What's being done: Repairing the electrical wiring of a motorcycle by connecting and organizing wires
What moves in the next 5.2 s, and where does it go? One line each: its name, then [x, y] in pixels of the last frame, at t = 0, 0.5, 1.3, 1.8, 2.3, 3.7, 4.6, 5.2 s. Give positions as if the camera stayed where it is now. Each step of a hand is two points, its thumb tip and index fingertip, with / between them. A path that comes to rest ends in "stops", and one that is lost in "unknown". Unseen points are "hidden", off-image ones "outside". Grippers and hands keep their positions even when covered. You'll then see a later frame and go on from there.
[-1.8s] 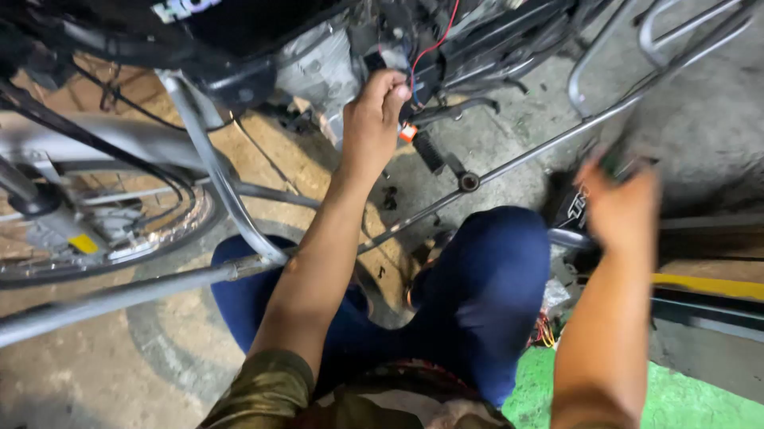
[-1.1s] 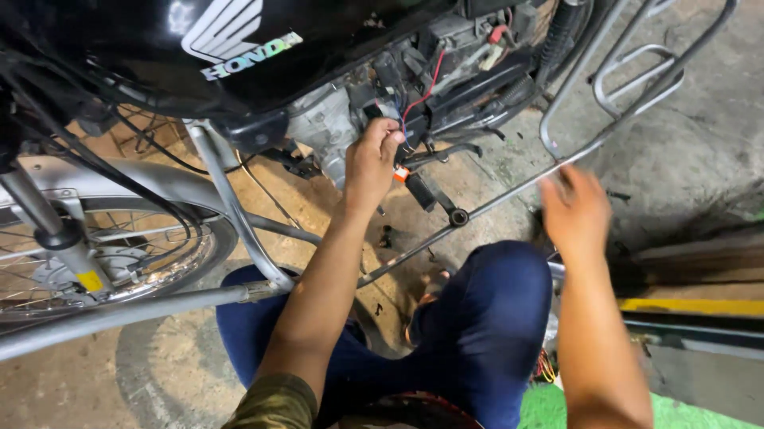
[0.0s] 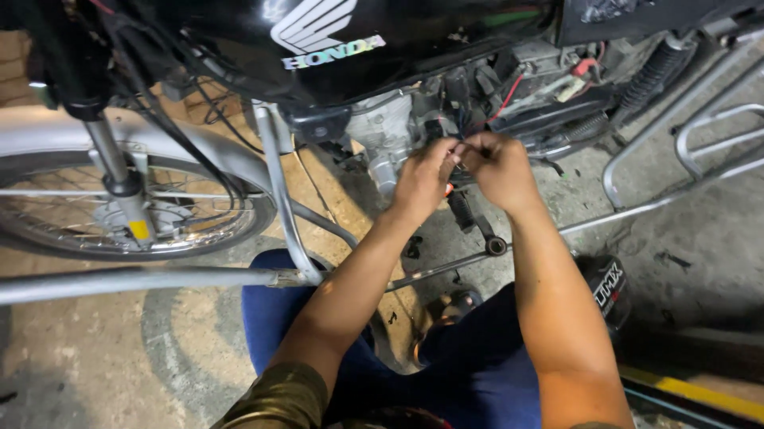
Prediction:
left hand: [458, 157]/[460, 142] [460, 156]/[446, 148] [449, 151]/[456, 143] [456, 158]/[443, 135] [455, 158]/[435, 123] [448, 158]/[424, 121] [448, 156]/[420, 111] [447, 155]/[427, 114]
right hand: [462, 156]/[458, 152] [467, 147]/[463, 151] [464, 147]/[463, 157] [467, 152]/[464, 157] [464, 154]/[463, 161] [454, 157]/[452, 153] [456, 156]/[453, 161] [479, 174]/[474, 138]

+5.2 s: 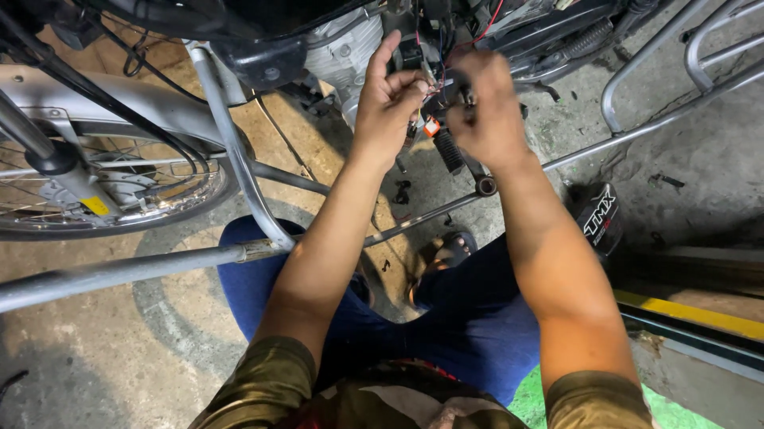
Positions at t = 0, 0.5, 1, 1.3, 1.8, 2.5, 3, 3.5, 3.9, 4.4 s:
right hand: [463, 107]/[453, 63] [435, 93]/[439, 91] [457, 110]/[448, 61] [437, 94]/[437, 88] [452, 94]/[436, 107] [435, 91]/[436, 97] [440, 101]/[442, 76] [445, 86]/[434, 103] [434, 100]/[446, 77] [440, 89]/[439, 89]

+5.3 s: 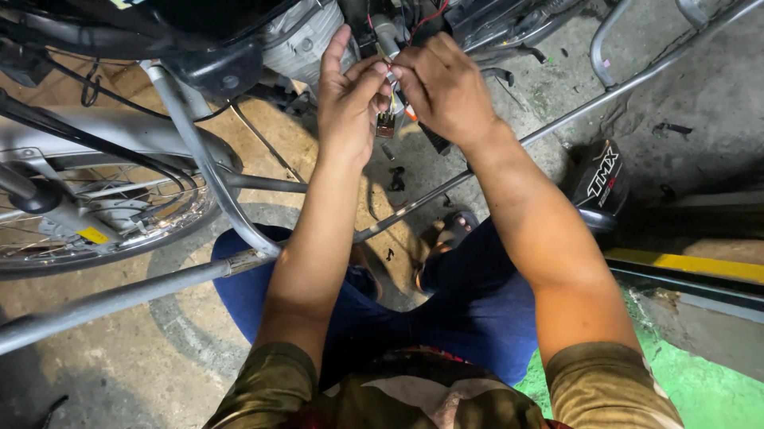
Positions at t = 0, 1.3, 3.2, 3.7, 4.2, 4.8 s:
left hand: [380, 68]/[348, 29] [381, 66]/[348, 29] [330, 95]/[327, 98] unknown
right hand: [395, 71]/[398, 64] [396, 67]/[397, 57] [729, 418]/[746, 401] [557, 345]/[556, 344] [574, 356]/[574, 347] [574, 310]/[587, 322]

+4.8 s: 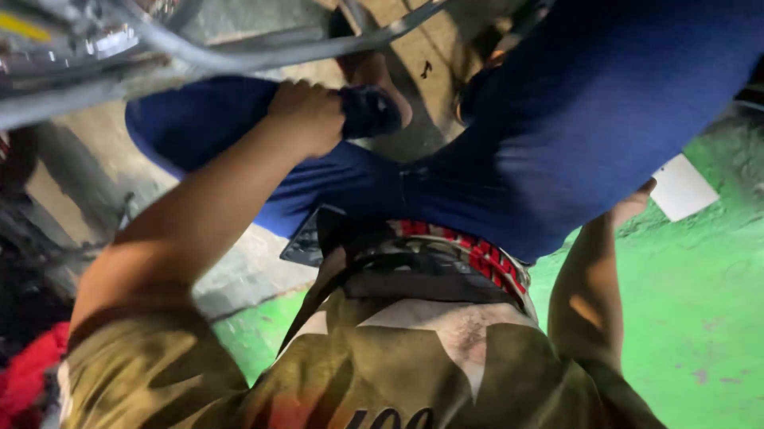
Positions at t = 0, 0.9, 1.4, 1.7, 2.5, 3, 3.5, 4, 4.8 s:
black electrical tape roll: hidden outside outside outside [196, 32] [252, 2] [235, 46] [274, 226] [340, 319]
left hand: [336, 131]/[331, 123] [338, 146]/[333, 133] [347, 148]/[347, 136] [353, 149]/[350, 136] [378, 130]/[378, 122] [386, 142]/[380, 128] [373, 153]/[369, 138] [269, 247]/[242, 187] [109, 202]/[138, 201]
right hand: [617, 143]/[631, 156] outside outside outside [187, 129]/[232, 65] [238, 73]/[267, 31] [240, 144]/[259, 91] [264, 306]/[263, 283] [295, 375]/[345, 353]

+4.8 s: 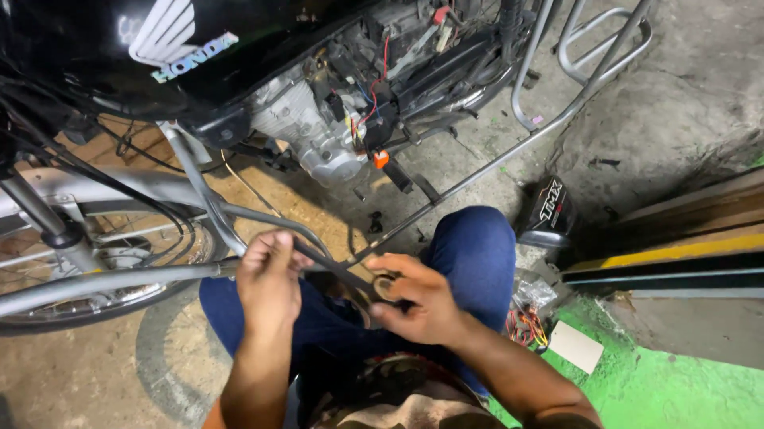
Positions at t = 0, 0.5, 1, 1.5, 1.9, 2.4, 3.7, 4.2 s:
black electrical tape roll: [388, 290] [425, 248] hidden hidden hidden [454, 160] [425, 193] [425, 193]
strip of black tape: hidden hidden hidden hidden hidden [327, 200] [401, 142] [378, 90]
left hand: [283, 236]/[290, 242] [317, 212]/[318, 211] [363, 215]/[372, 215] [367, 182]/[381, 214] [377, 181]/[367, 207] [313, 174]/[342, 182] [386, 151]/[402, 132] [361, 128]/[343, 139]
right hand: [368, 304]/[390, 304] [413, 242]/[416, 238] [390, 245]/[398, 244] [380, 225]/[388, 223] [379, 240]/[396, 240] [454, 169]/[454, 130] [397, 140]/[395, 126] [380, 107]/[373, 85]

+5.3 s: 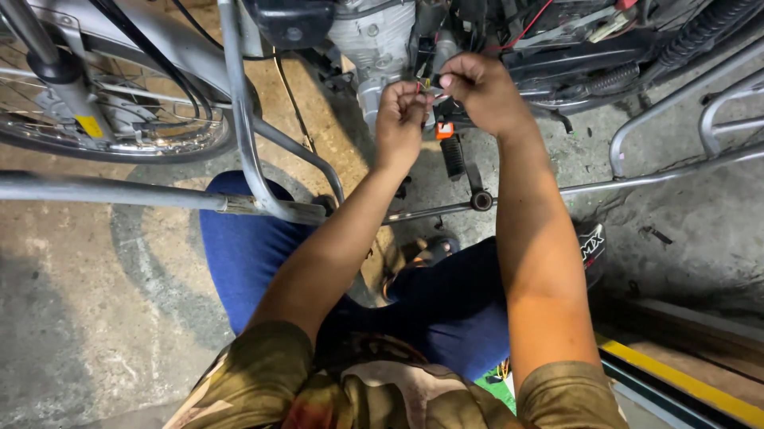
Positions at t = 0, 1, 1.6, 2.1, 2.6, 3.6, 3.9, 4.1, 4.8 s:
red and coloured wires with connector: [427, 87] [424, 86] [422, 95] [426, 91] [431, 97] [422, 79] [415, 81] [416, 82] [411, 96]
strip of black tape: [437, 83] [420, 83] [406, 89] [419, 84] [426, 91] [411, 83] [404, 89] [405, 94] hidden
left hand: [419, 100]/[418, 86] [424, 93]/[423, 86] [411, 91]/[403, 81] [423, 88]/[426, 88] [423, 90]/[425, 89] [420, 85]/[420, 87] [414, 90]/[406, 86] [418, 96]/[409, 87] [447, 151]/[451, 132]
right hand: [443, 80]/[442, 81] [426, 84]/[419, 82] [424, 88]/[420, 82] [427, 90]/[421, 76] [433, 90]/[432, 85] [428, 79]/[427, 71] [423, 79]/[419, 74] [421, 79]/[419, 73] [417, 92]/[418, 77]

